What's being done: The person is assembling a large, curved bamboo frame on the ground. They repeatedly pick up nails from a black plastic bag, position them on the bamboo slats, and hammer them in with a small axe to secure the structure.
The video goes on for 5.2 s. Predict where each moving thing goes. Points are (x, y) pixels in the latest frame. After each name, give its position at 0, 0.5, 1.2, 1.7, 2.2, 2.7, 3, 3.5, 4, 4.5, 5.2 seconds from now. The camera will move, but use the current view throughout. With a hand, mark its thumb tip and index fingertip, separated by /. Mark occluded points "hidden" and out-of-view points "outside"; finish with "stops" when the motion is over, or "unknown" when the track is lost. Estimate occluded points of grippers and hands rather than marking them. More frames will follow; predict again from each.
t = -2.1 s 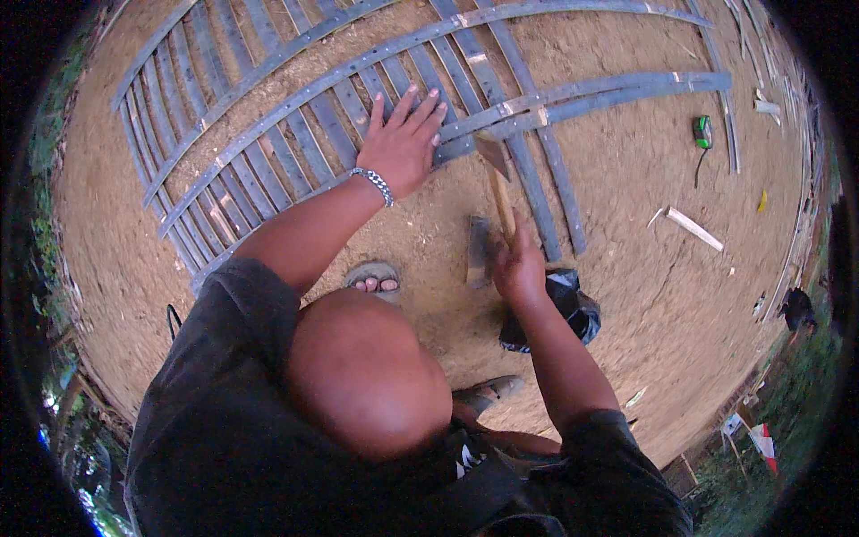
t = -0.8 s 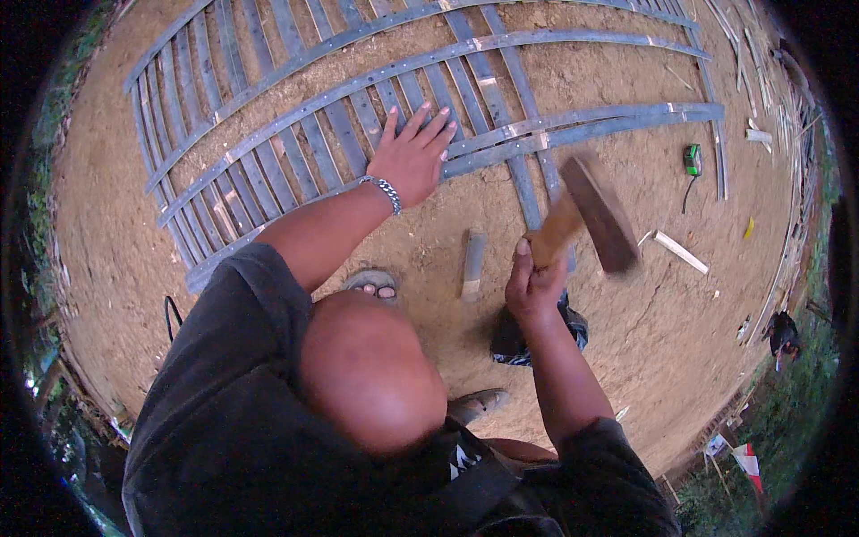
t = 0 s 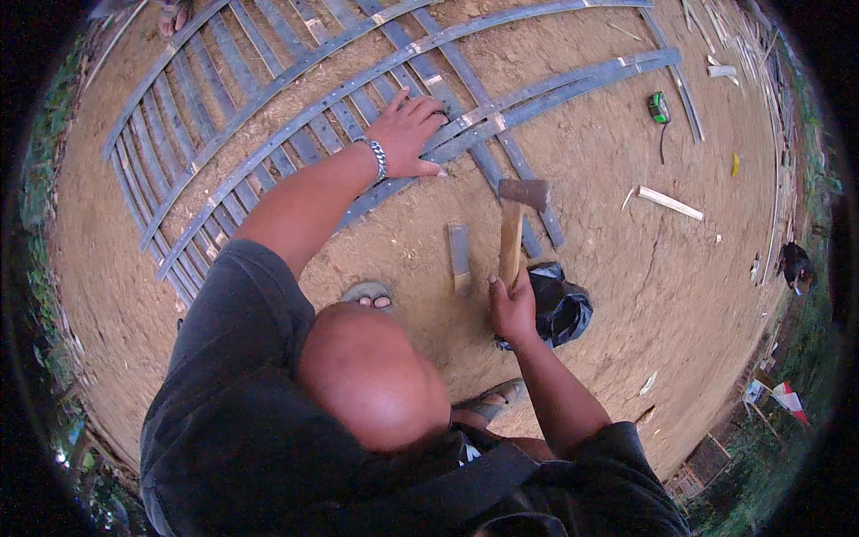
small axe with wooden handle: (514, 226) (495, 260) (596, 324) (552, 264) (564, 276) (607, 302) (523, 223) (483, 196) (498, 177) (505, 188) (509, 235)
small metal nail: hidden hidden hidden hidden hidden hidden (474, 257) (454, 235) (443, 207) (461, 225) (432, 129)
left hand: (436, 173)/(444, 117) (435, 171)/(438, 112) (443, 258)/(460, 228) (440, 312)/(453, 300) (432, 300)/(443, 287) (447, 295)/(453, 280) (477, 270)/(476, 262) (452, 236)/(449, 241) (446, 205)/(444, 200) (469, 234)/(466, 229) (442, 132)/(436, 129)
right hand: (497, 275)/(506, 261) (483, 312)/(491, 300) (562, 346)/(570, 341) (524, 303)/(541, 293) (535, 310)/(551, 302) (555, 316)/(570, 310) (480, 266)/(497, 250) (452, 244)/(468, 230) (466, 221)/(485, 208) (471, 233)/(490, 223) (468, 282)/(484, 274)

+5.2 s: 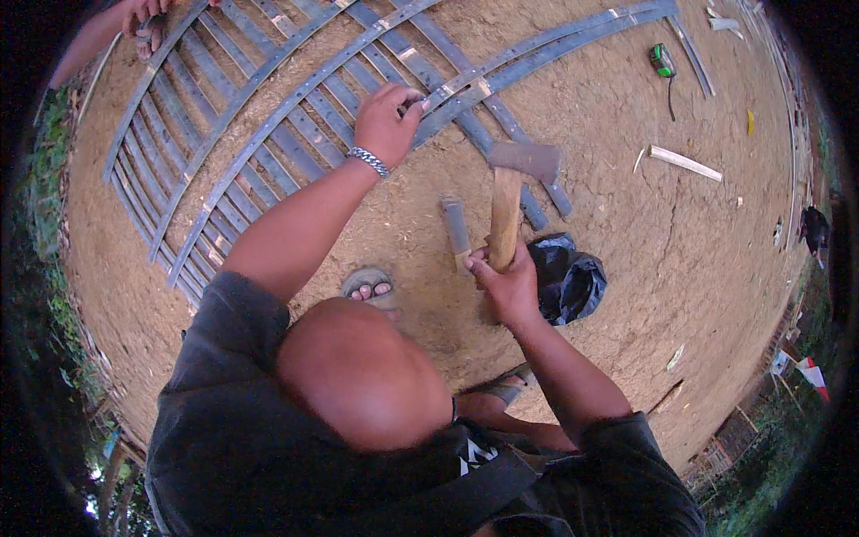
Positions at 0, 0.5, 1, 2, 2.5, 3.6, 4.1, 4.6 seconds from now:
small axe with wooden handle: (509, 207) (483, 212) (472, 198) (472, 163) (470, 133) (488, 134) (482, 126) (534, 134)
left hand: (424, 105)/(418, 103) (419, 111)/(416, 105) (419, 111)/(414, 106) (423, 113)/(420, 106) (421, 117)/(422, 108) (411, 120)/(404, 87) (407, 125)/(408, 88) (410, 128)/(409, 87)
right hand: (468, 260)/(486, 250) (455, 274)/(472, 259) (481, 239)/(489, 224) (476, 214)/(486, 186) (479, 184)/(488, 148) (494, 187)/(503, 149) (481, 181)/(490, 140) (493, 180)/(499, 147)

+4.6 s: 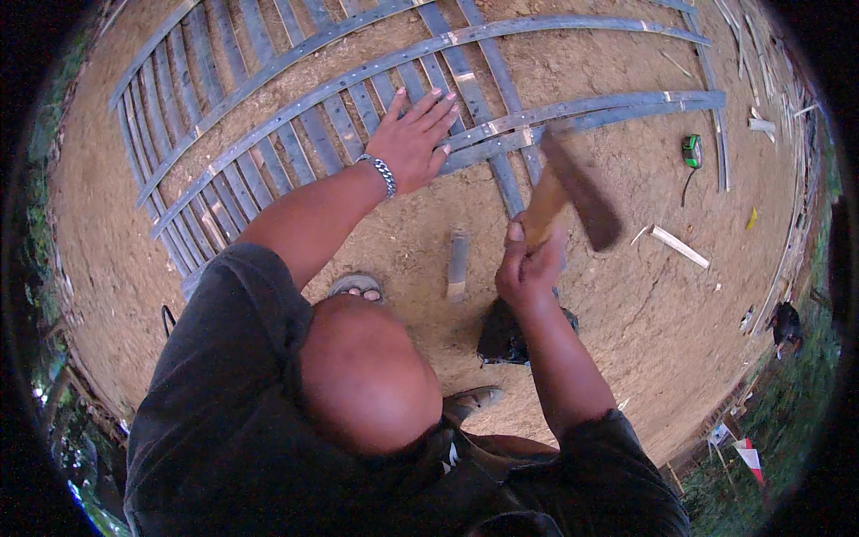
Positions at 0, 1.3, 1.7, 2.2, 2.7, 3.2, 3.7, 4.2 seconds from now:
small axe with wooden handle: (560, 196) (488, 174) (545, 252) (503, 291) (505, 289) (499, 280) (484, 271) (491, 239)
small metal nail: hidden hidden hidden hidden (453, 209) (455, 153) stops
left hand: (442, 148)/(454, 107) (443, 145)/(456, 107) (440, 160)/(458, 130) (440, 220)/(446, 213) (450, 217)/(455, 207) (461, 159)/(460, 148) stops
right hand: (509, 227)/(523, 197) (492, 229)/(505, 212) (511, 290)/(519, 287) (477, 326)/(489, 312) (479, 324)/(488, 311) (472, 317)/(482, 303) (462, 314)/(473, 296) (468, 286)/(482, 270)

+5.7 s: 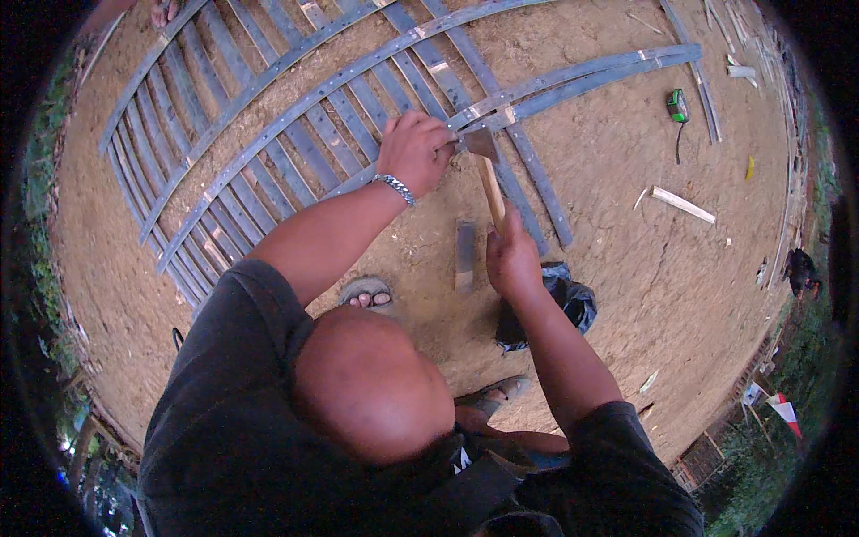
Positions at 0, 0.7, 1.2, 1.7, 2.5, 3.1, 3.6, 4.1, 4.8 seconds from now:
small axe with wooden handle: (487, 179) (545, 184) (584, 236) (486, 178) (551, 199) (625, 288) (600, 288) (613, 274) (647, 339)
right hand: (494, 230)/(508, 199) (506, 225)/(524, 193) (513, 227)/(521, 203) (502, 230)/(505, 205) (528, 244)/(542, 227) (593, 303)/(604, 284) (563, 309)/(574, 295) (580, 299)/(588, 281) (627, 357)/(632, 355)

